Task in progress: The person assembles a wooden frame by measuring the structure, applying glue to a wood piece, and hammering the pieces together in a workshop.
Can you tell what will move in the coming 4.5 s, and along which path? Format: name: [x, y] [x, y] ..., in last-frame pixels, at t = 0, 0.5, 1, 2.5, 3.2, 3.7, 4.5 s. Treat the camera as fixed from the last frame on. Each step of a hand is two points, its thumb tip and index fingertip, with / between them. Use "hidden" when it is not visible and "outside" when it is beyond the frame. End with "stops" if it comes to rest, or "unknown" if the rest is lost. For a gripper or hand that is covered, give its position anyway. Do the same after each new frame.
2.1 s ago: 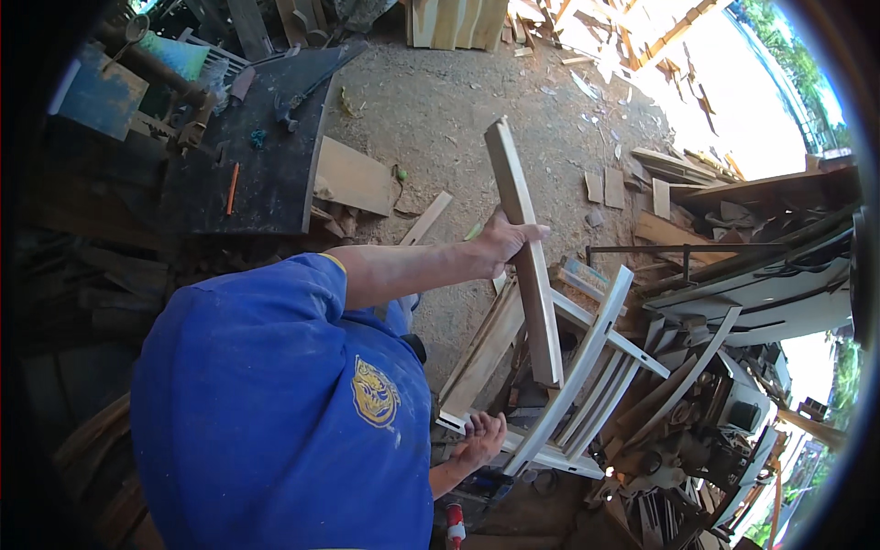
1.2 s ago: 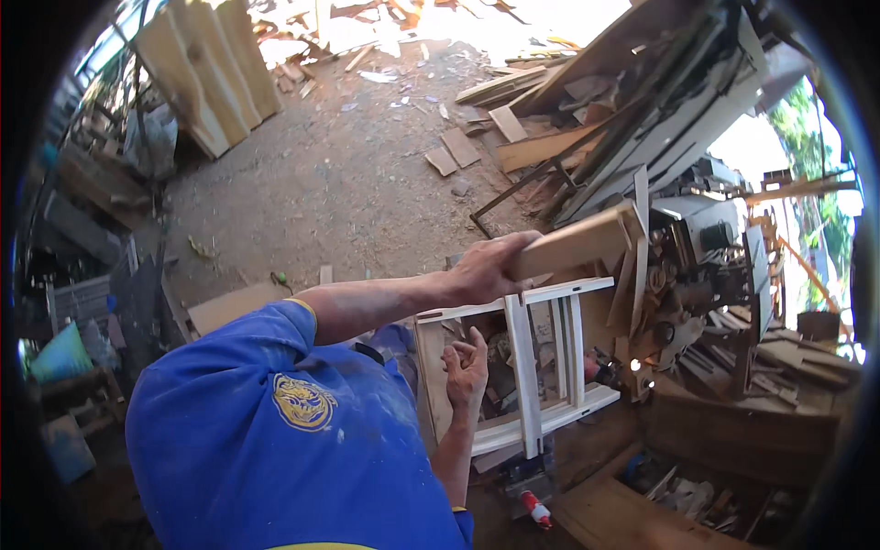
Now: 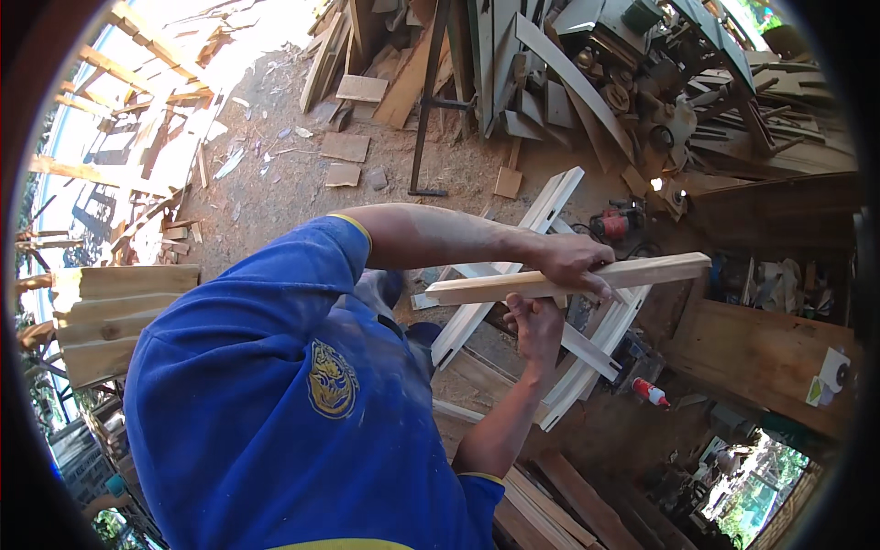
narrow wooden rail with tenon ends: [567, 279] [534, 237] [594, 285] [589, 306] [582, 317] [567, 309] [558, 312]
left hand: [606, 302]/[607, 269] [561, 315]/[567, 288] [618, 328]/[631, 296] [598, 344]/[615, 318] [584, 347]/[602, 331] [572, 323]/[577, 315] [582, 316]/[582, 307]
right hand: [521, 297]/[538, 288] [555, 290]/[571, 277] [530, 291]/[535, 286] [518, 301]/[522, 300] [517, 304]/[524, 297] [468, 409]/[490, 414] [320, 490]/[317, 493]

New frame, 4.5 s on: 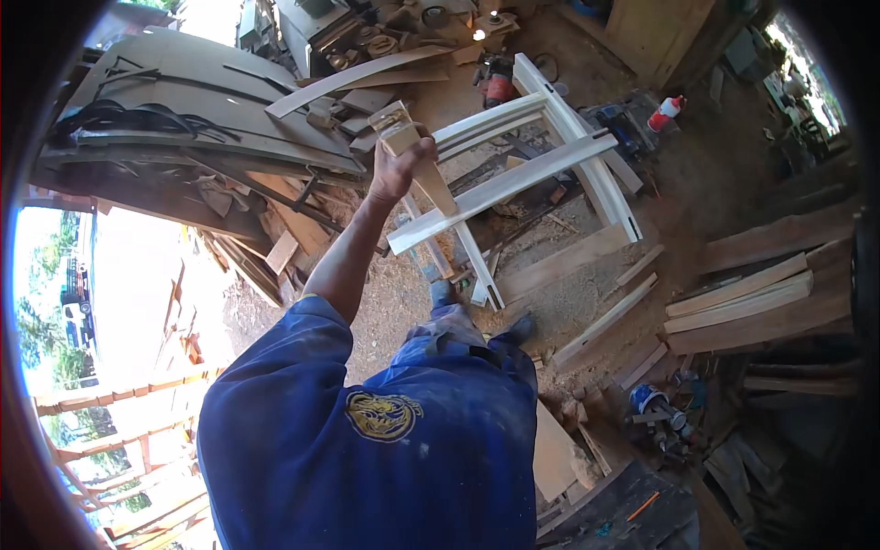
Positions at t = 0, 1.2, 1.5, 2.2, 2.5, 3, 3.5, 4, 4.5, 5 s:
narrow wooden rail with tenon ends: [421, 165] [362, 146] [353, 139] [360, 130] [383, 163] [359, 138] [366, 141] [472, 182] [447, 179] [421, 156]
claw hammer: hidden [463, 108] [490, 3] [419, 92] [443, 124] [434, 120] [433, 99] [531, 400] [555, 419] [511, 338]
left hand: [428, 143]/[431, 141] [463, 153]/[457, 136] [455, 151]/[451, 134] [457, 155]/[451, 135] [452, 152]/[448, 143] [458, 149]/[454, 134] [462, 151]/[457, 136] [436, 171]/[437, 158] [441, 198]/[431, 186] [408, 233]/[405, 201]
right hand: [562, 499]/[564, 503] [502, 153]/[505, 113] [506, 96]/[514, 47] [471, 150]/[471, 96] [498, 185]/[513, 140] [476, 164]/[475, 118] [486, 149]/[478, 96] [514, 409]/[520, 413] [539, 432]/[544, 436] [506, 353]/[523, 337]

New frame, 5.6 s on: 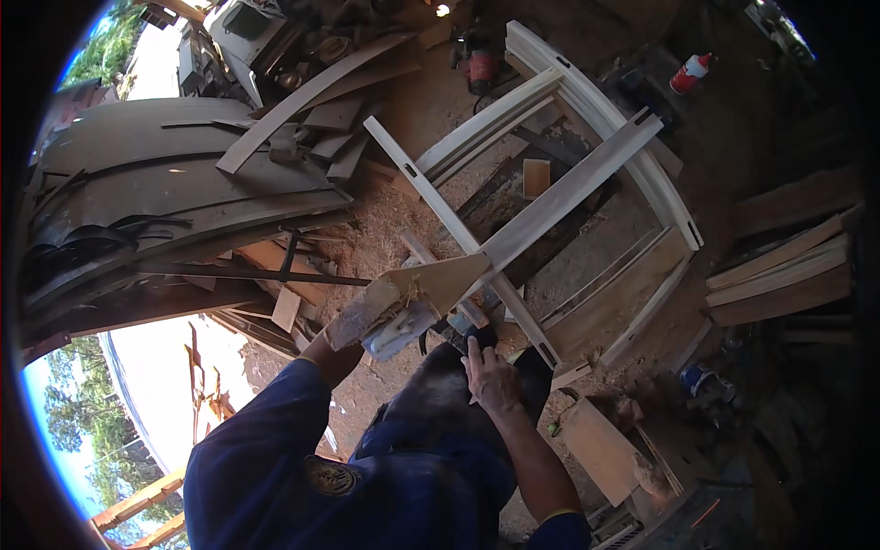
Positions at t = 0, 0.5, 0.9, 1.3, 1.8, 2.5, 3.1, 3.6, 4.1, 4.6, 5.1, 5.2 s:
narrow wooden rail with tenon ends: [419, 293] [419, 293] [419, 293] [419, 293] [450, 287] [455, 289] [461, 292] [460, 252] [469, 278] stops
claw hammer: [451, 335] [476, 335] [484, 353] [496, 380] [498, 463] [487, 474] [587, 543] outside outside hidden hidden hidden
left hand: [435, 290]/[439, 274] [453, 300]/[462, 288] [460, 288]/[469, 277] [427, 263]/[430, 223] [496, 305]/[485, 271] [510, 299]/[510, 266] [532, 286]/[515, 245] [480, 263]/[431, 218] [562, 330]/[548, 301] [606, 345]/[603, 331] [640, 293]/[634, 284] [633, 291]/[625, 283]
right hand: [465, 363]/[475, 341] [458, 358]/[463, 332] [460, 346]/[470, 325] [504, 396]/[518, 378] [540, 476]/[536, 459] [577, 470]/[556, 421] [634, 475]/[655, 468] [667, 532]/[674, 535] [653, 525]/[656, 527] [682, 520]/[683, 522] [750, 309]/[754, 297] [733, 259]/[736, 246]

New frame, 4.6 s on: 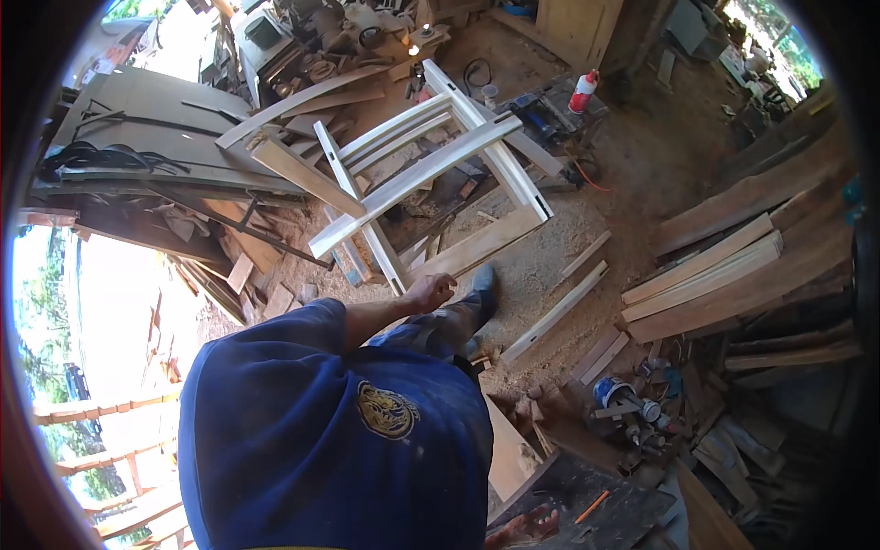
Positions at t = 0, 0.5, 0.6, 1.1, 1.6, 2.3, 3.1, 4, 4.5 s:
wide flat wooden plank with a knot: [529, 148] [529, 148] [529, 148] [501, 134] [505, 131] [535, 77] [494, 78] [526, 148] [506, 202]
red and white glue bottle: [583, 92] [583, 92] [583, 92] [583, 92] [583, 92] [583, 92] [585, 89] [589, 119] [550, 32]
left hand: [452, 293]/[454, 284] [482, 250]/[482, 245] [475, 246]/[473, 243] [489, 329]/[484, 339] [536, 278]/[527, 286] [502, 80]/[531, 62] [470, 87]/[474, 63] [496, 189]/[471, 149] [470, 265]/[456, 227]
right hand: [551, 504]/[558, 511] [595, 262]/[602, 252] [576, 221]/[581, 211] [543, 188]/[539, 157] [534, 166]/[529, 147] [628, 112]/[606, 147] [585, 114]/[567, 110] [590, 117]/[587, 118] [588, 19]/[547, 28]

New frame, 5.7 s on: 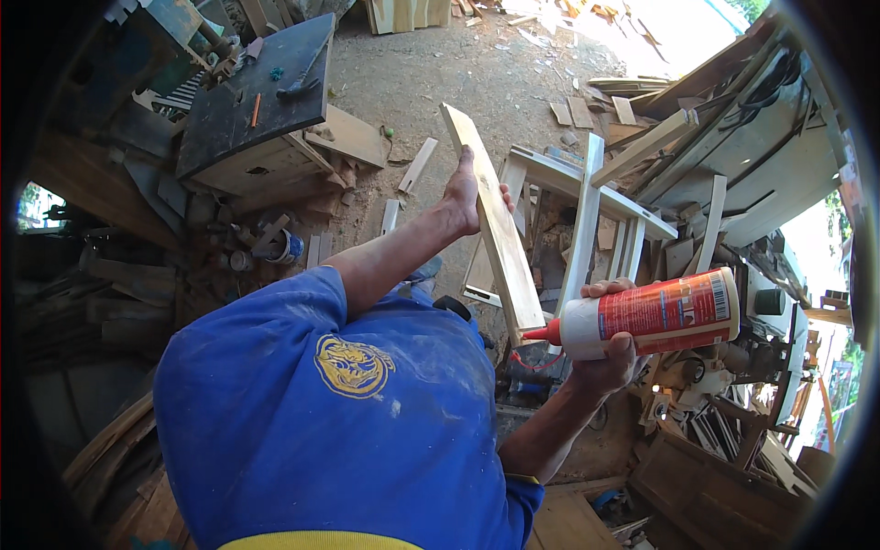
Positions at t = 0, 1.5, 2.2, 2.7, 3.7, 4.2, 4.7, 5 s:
wide flat wooden plank with a knot: [495, 224] [492, 223] [494, 226] [496, 224] [492, 218] [483, 216] [501, 185] [517, 184]
red and white glue bottle: [646, 315] [643, 307] [646, 318] [649, 322] [647, 314] [661, 328] [676, 355] [680, 357]
left hand: [462, 148]/[500, 180] [459, 148]/[498, 178] [462, 149]/[501, 181] [463, 147]/[501, 177] [458, 147]/[496, 179] [451, 146]/[487, 174] [490, 135]/[502, 142] [508, 142]/[523, 145]
right hand: [625, 338]/[646, 279] [625, 307]/[646, 297] [636, 317]/[651, 307] [638, 315]/[653, 309] [634, 308]/[643, 303] [641, 324]/[643, 315] [672, 368]/[664, 337] [680, 357]/[680, 333]

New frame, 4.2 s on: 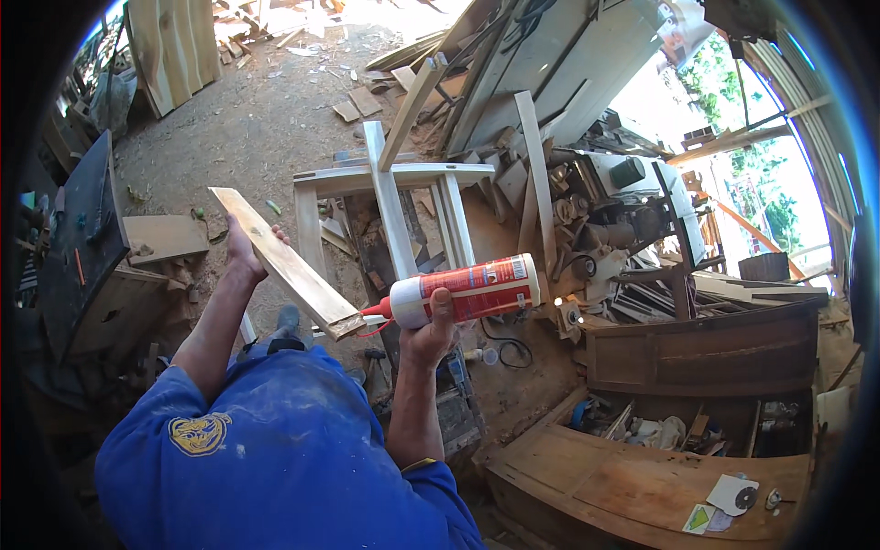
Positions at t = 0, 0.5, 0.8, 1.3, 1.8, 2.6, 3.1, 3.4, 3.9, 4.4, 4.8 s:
wide flat wooden plank with a knot: [285, 263] [281, 228] [290, 221] [288, 229] [287, 230] [271, 233] [280, 245] [281, 248] [278, 246] [268, 249] [264, 244]
red and white glue bottle: [461, 293] [494, 308] [501, 309] [482, 289] [470, 295] [540, 308] [532, 309] [534, 304] [500, 293] [492, 281] [484, 286]
left hand: [227, 217]/[270, 222] [250, 189]/[266, 187] [263, 188]/[280, 182] [263, 196]/[280, 191] [262, 198]/[278, 194] [280, 244]/[312, 222] [292, 253]/[326, 235] [293, 262]/[330, 244] [290, 264]/[330, 244] [285, 267]/[323, 246] [289, 258]/[321, 240]
right hand: [452, 291]/[458, 278] [508, 316]/[488, 288] [499, 309]/[497, 280] [465, 287]/[509, 267] [459, 298]/[487, 277] [575, 321]/[548, 284] [550, 316]/[535, 278] [537, 305]/[547, 276] [484, 300]/[530, 272] [466, 282]/[531, 260] [467, 294]/[509, 270]

